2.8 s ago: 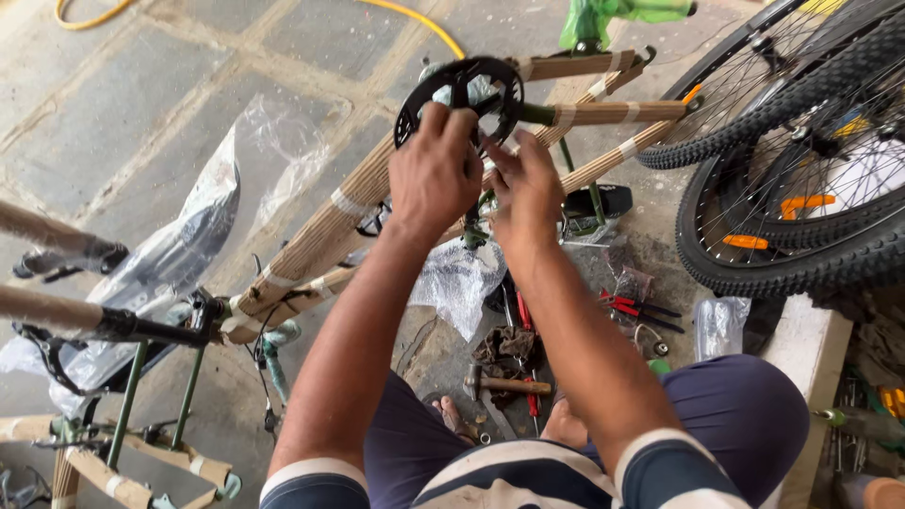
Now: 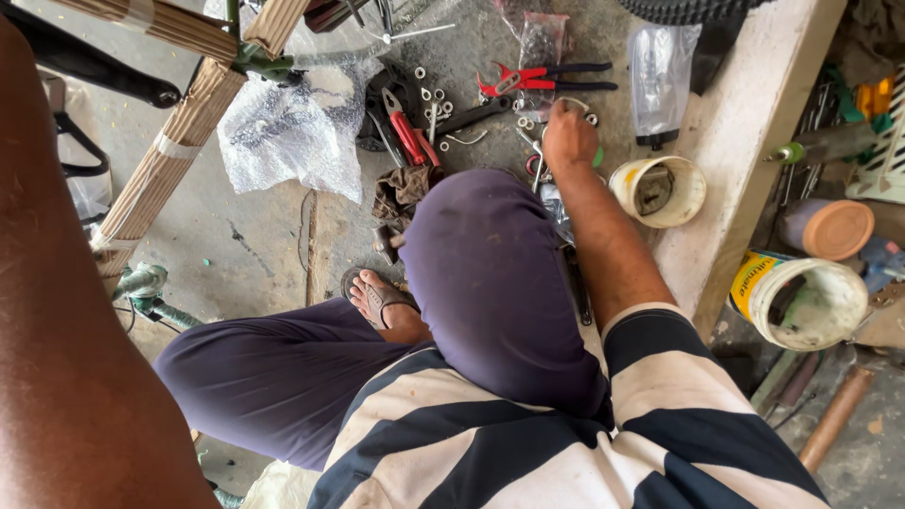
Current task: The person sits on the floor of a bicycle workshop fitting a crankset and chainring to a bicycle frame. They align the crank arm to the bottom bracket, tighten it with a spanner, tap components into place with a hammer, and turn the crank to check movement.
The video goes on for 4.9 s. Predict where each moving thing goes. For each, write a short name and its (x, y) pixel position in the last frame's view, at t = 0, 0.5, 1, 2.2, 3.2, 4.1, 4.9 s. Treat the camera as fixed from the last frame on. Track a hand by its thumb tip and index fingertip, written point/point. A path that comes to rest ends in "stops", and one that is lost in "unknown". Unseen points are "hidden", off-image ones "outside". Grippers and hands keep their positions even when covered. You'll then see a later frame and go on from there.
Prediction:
black chainring with crank arm: hidden hidden (107, 54) outside outside outside outside
silver L-shaped socket spanner: (537, 163) (537, 163) (535, 165) hidden outside outside hidden
right hand: (554, 104)/(556, 101) (568, 83)/(576, 75) (537, 107)/(544, 107) outside outside outside unknown

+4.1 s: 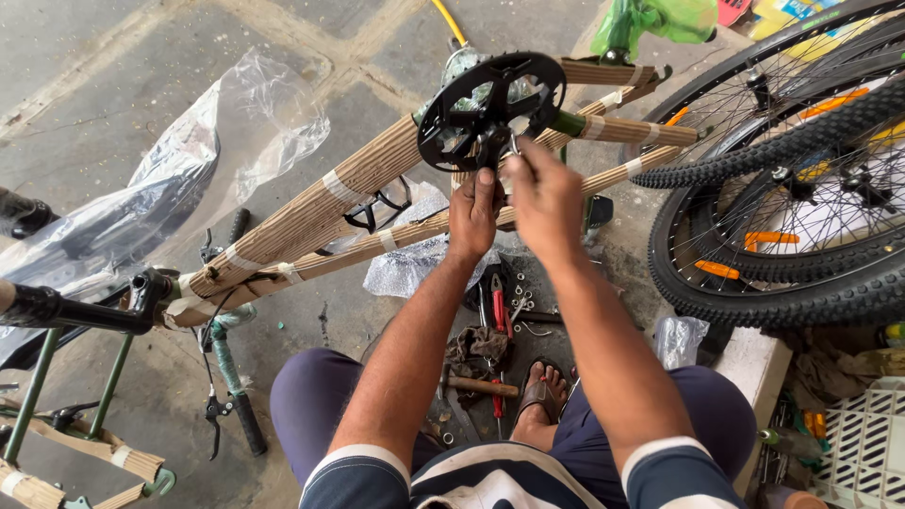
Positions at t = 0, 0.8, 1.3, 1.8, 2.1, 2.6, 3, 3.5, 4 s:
silver L-shaped socket spanner: (515, 147) (567, 94) (519, 152) (519, 139) (535, 133) (530, 143) (528, 144) (523, 164) (530, 142)
right hand: (513, 161)/(517, 153) (601, 52)/(579, 67) (529, 175)/(523, 165) (581, 104)/(544, 130) (602, 61)/(571, 85) (585, 150)/(565, 139) (599, 170)/(576, 153) (586, 203)/(558, 193) (615, 152)/(577, 166)

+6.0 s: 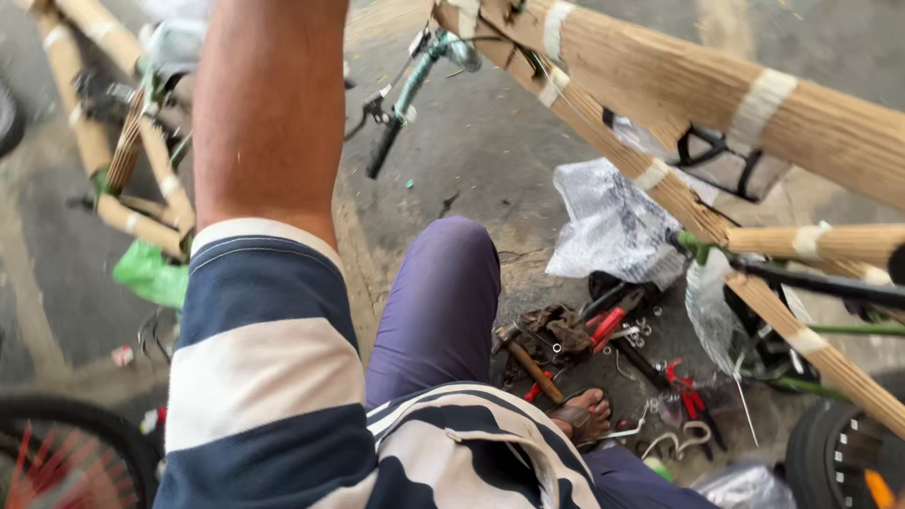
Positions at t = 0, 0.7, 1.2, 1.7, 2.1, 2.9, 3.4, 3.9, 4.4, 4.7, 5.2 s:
cardboard-wrapped green bicycle frame: (806, 127) hidden hidden (695, 160) (733, 162) (699, 190) (824, 245) (825, 233) stops
black chainring with crank arm: hidden (749, 142) (749, 142) (749, 142) (771, 170) (680, 181) outside outside (687, 177) (738, 211) (688, 179)
wooden-handled hammer: (527, 363) (527, 363) (534, 368) (536, 357) outside (890, 405) (817, 317) (815, 312) (817, 309) (818, 310) (826, 311)

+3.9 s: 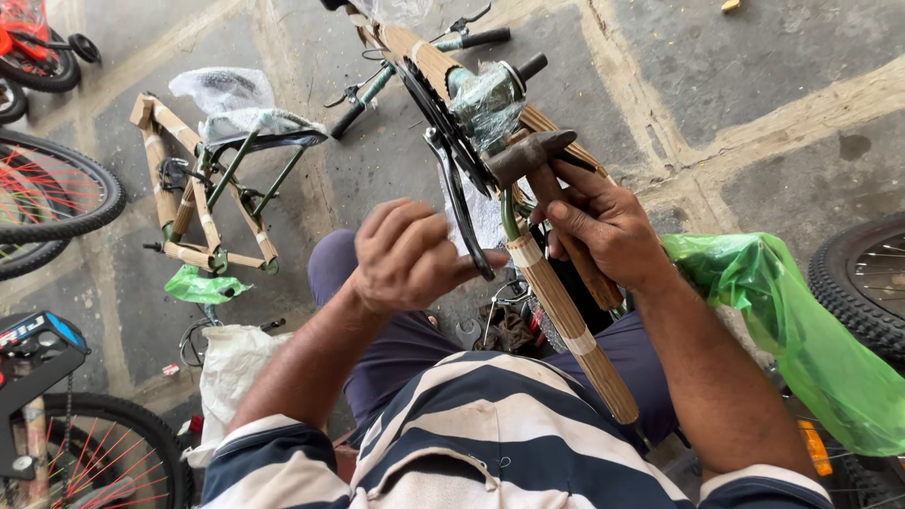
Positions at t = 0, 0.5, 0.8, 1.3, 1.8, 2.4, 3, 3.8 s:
wooden-handled hammer: (554, 202) (559, 202) (558, 201) (557, 198) (555, 198) (608, 173) (558, 201) (561, 201)
left hand: (501, 263)/(472, 244) (346, 46)/(355, 46) (486, 264)/(494, 281) (426, 157)/(432, 176) (380, 73)/(372, 37) (374, 42)/(364, 64) (321, 89)/(325, 23) (349, 107)/(352, 75)
right hand: (557, 205)/(548, 161) (559, 204)/(550, 161) (560, 205)/(551, 163) (558, 204)/(548, 162) (557, 203)/(549, 160) (588, 186)/(580, 170) (557, 204)/(549, 157) (557, 203)/(550, 158)

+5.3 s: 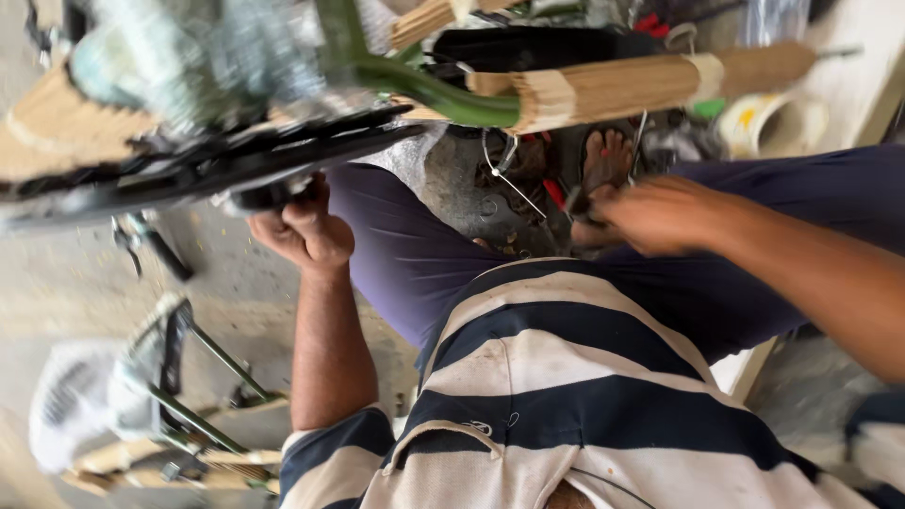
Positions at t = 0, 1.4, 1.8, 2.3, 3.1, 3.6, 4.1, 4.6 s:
cardboard-wrapped green bicycle frame: (346, 71) (239, 72) (233, 108) (232, 111) (238, 123) (319, 37) (356, 61) (356, 61)
black chainring with crank arm: (198, 170) (265, 161) (257, 179) (248, 200) (265, 215) (231, 122) stops
wooden-handled hammer: (583, 206) (526, 210) stops
small silver metal bolt: hidden hidden hidden hidden hidden outside (510, 204) (497, 202)
left hand: (293, 202)/(284, 156) (249, 217)/(285, 195) (258, 226)/(239, 211) (269, 229)/(251, 216) (245, 215)/(233, 226) (340, 193)/(266, 216) (506, 227)/(493, 206) (495, 228)/(481, 202)
right hand: (621, 225)/(615, 211) (756, 85)/(770, 56) (635, 64)/(642, 60) (686, 84)/(695, 78) (667, 122)/(676, 105) outside (535, 211)/(532, 195) (521, 203)/(510, 187)

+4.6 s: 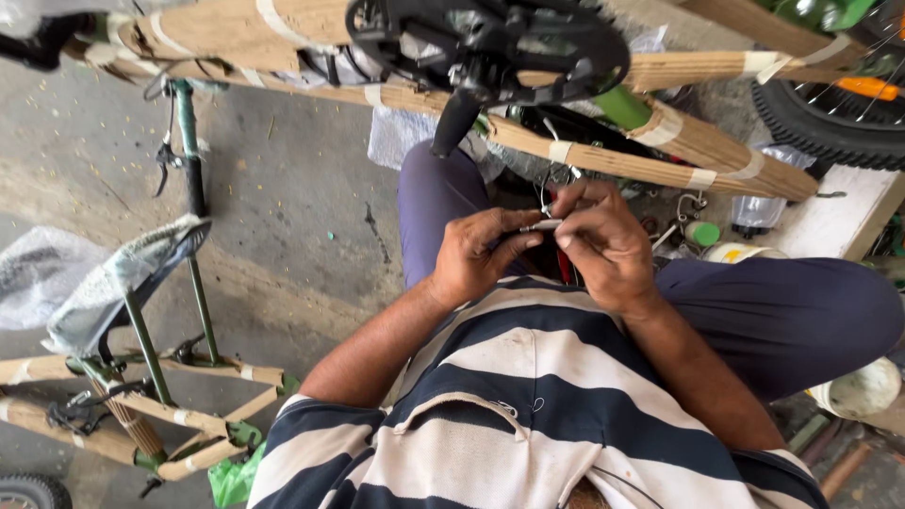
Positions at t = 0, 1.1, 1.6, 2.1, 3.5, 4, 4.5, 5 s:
black chainring with crank arm: (488, 42) (488, 42) (488, 42) (488, 42) hidden hidden (457, 60) (485, 23)
small silver metal bolt: (544, 225) (511, 243) (594, 218) hidden hidden hidden hidden hidden
black single crank arm: hidden hidden hidden hidden (718, 341) (695, 317) (681, 165) outside
left hand: (536, 244)/(533, 219) (507, 255)/(509, 237) (397, 204)/(406, 207) (411, 208)/(417, 214) (530, 213)/(537, 217) (508, 229)/(512, 231) (391, 144)/(455, 126) (382, 35)/outside
right hand: (562, 232)/(559, 217) (527, 244)/(515, 241) (605, 232)/(612, 223) (725, 137)/(710, 146) unknown

